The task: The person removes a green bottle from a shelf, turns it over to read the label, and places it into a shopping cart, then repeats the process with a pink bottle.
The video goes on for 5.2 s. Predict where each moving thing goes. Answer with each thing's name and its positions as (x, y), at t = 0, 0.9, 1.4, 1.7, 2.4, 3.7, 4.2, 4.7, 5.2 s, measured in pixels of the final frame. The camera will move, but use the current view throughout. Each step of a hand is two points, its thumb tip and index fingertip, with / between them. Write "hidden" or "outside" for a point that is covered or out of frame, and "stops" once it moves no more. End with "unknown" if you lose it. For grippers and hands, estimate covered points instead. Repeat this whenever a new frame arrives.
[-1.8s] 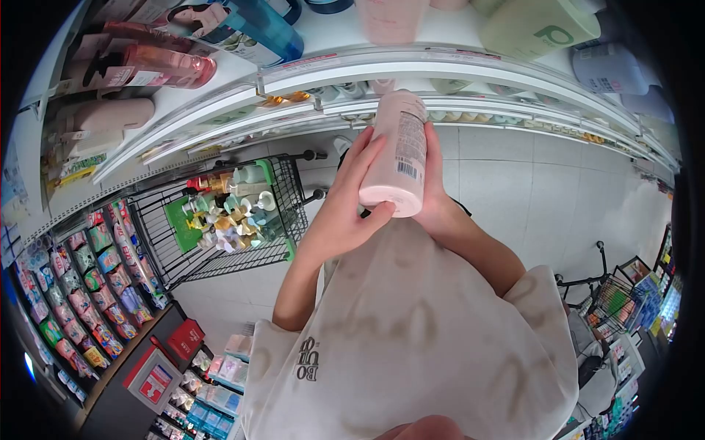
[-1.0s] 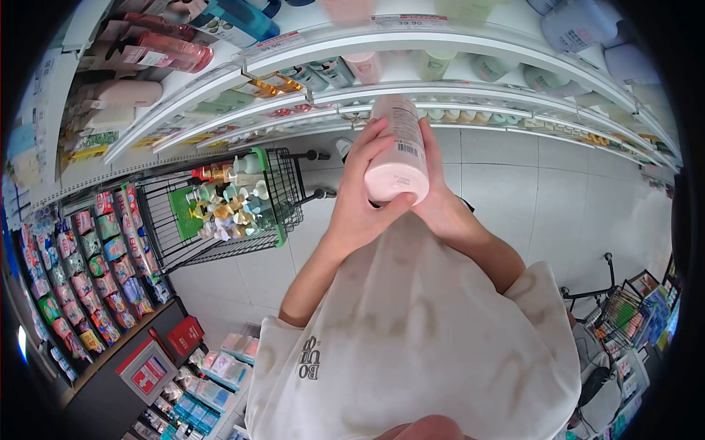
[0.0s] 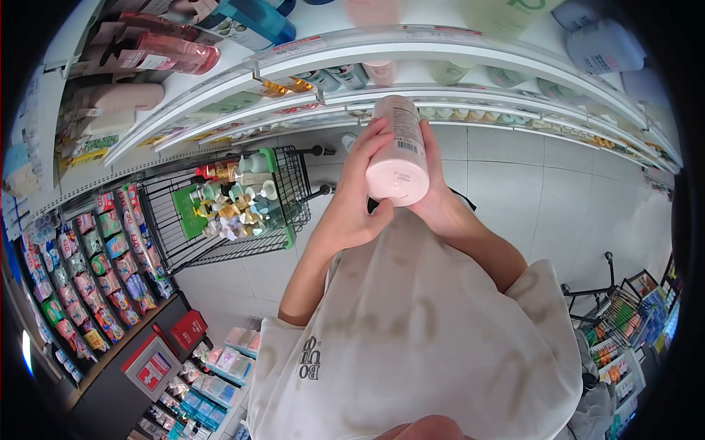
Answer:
pink pump bottle: (398, 151) (399, 135) (438, 165) (444, 174) (419, 174) (295, 174) (289, 186) (334, 161) (404, 131)
left hand: (385, 199)/(391, 137) (390, 168)/(393, 120) (435, 201)/(439, 156) (448, 207)/(447, 167) (415, 203)/(413, 168) (290, 238)/(269, 165) (269, 247)/(262, 158) (314, 227)/(301, 131) (373, 203)/(362, 95)
right hand: (424, 122)/(376, 122) (429, 111)/(378, 110) (462, 139)/(417, 135) (464, 146)/(424, 140) (447, 147)/(403, 141) (330, 148)/(292, 150) (305, 189)/(287, 161) (343, 173)/(336, 122) (437, 126)/(397, 94)

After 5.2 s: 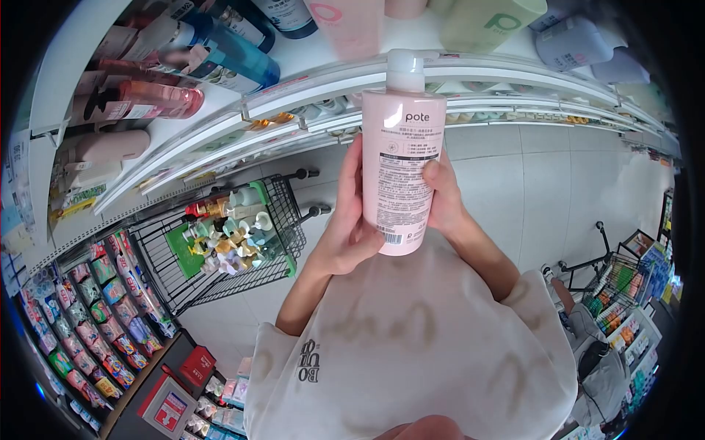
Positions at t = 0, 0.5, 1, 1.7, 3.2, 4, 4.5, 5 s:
pink pump bottle: (402, 166) (381, 162) (321, 188) (292, 213) (385, 145) (332, 171) (323, 179) (347, 158)
left hand: (383, 234)/(359, 135) (364, 229)/(337, 135) (308, 256)/(281, 168) (283, 272)/(256, 193) (385, 181)/(344, 117) (342, 218)/(297, 140) (335, 226)/(288, 149) (358, 195)/(316, 130)
right hand: (434, 163)/(390, 129) (412, 156)/(365, 128) (352, 175)/(311, 161) (320, 198)/(287, 184) (404, 162)/(384, 103) (351, 194)/(335, 126) (335, 196)/(325, 133) (372, 187)/(353, 114)

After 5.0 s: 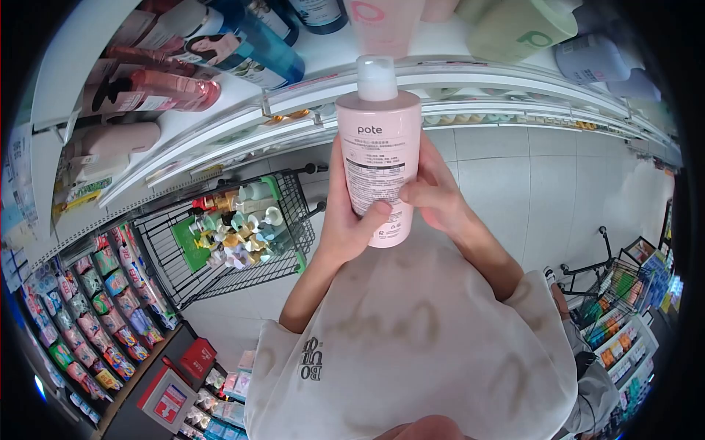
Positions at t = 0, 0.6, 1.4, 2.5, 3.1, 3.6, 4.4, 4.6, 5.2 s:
pink pump bottle: (380, 163) (394, 152) (336, 190) (430, 166) (423, 169) (369, 194) (299, 219) (290, 225) (274, 227)
left hand: (391, 200)/(347, 131) (358, 163)/(363, 126) (354, 238)/(302, 157) (437, 216)/(402, 135) (426, 220)/(385, 141) (359, 251)/(337, 167) (306, 264)/(287, 193) (298, 269)/(280, 201) (272, 243)/(270, 204)
right hand: (407, 194)/(385, 117) (423, 187)/(404, 106) (335, 208)/(338, 146) (430, 173)/(441, 105) (429, 187)/(440, 105) (360, 200)/(379, 130) (283, 214)/(300, 170) (273, 220)/(290, 178) (281, 249)/(286, 168)

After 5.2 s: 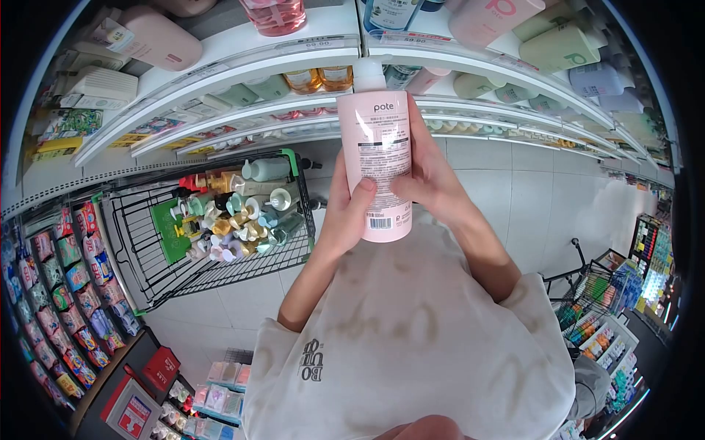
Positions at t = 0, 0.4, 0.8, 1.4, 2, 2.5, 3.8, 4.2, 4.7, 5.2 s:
pink pump bottle: (377, 159) (376, 161) (376, 163) (375, 154) (424, 141) (455, 143) (467, 183) (471, 182) (484, 174) (515, 175)
left hand: (374, 176)/(362, 138) (372, 179)/(368, 143) (386, 197)/(371, 145) (392, 189)/(376, 139) (474, 176)/(442, 126) (519, 178)/(481, 132) (525, 231)/(507, 178) (535, 225)/(506, 170) (529, 215)/(497, 152) (547, 227)/(519, 158)
right hand: (394, 180)/(407, 97) (404, 193)/(411, 95) (412, 191)/(419, 96) (420, 197)/(417, 172) (485, 182)/(493, 157) (523, 189)/(532, 168) (547, 209)/(564, 187) (543, 208)/(558, 190) (548, 176)/(553, 129) (587, 158)/(549, 123)

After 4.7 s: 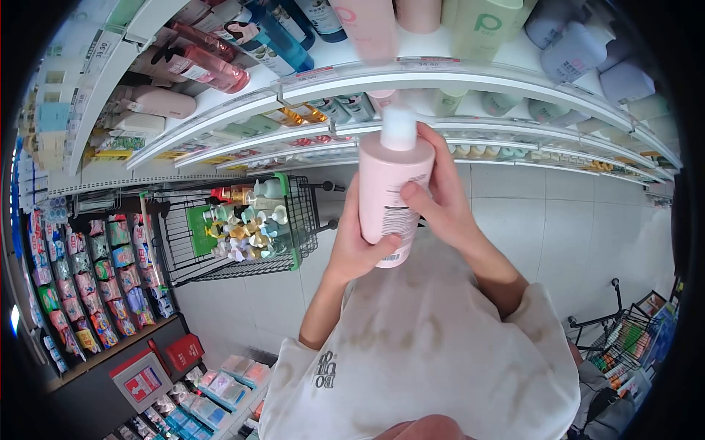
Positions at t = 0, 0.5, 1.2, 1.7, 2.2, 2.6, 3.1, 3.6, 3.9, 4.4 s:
pink pump bottle: (392, 192) (442, 193) (390, 184) (300, 215) (272, 203) (277, 198) (282, 202) stops
left hand: (402, 234)/(366, 167) (436, 251)/(399, 170) (384, 222)/(346, 171) (297, 227)/(267, 205) (265, 214)/(247, 209) (296, 234)/(293, 230) (298, 238)/(296, 227) (297, 237)/(296, 226) (297, 235)/(297, 228) (296, 231)/(300, 231)
right hand: (400, 184)/(417, 124) (503, 152)/(434, 118) (380, 150)/(372, 136) (243, 219)/(242, 206) (236, 213)/(234, 207) (255, 205)/(253, 201) (261, 208)/(264, 202) (258, 207)/(262, 201) (267, 192)/(267, 192) (403, 210)/(406, 205)

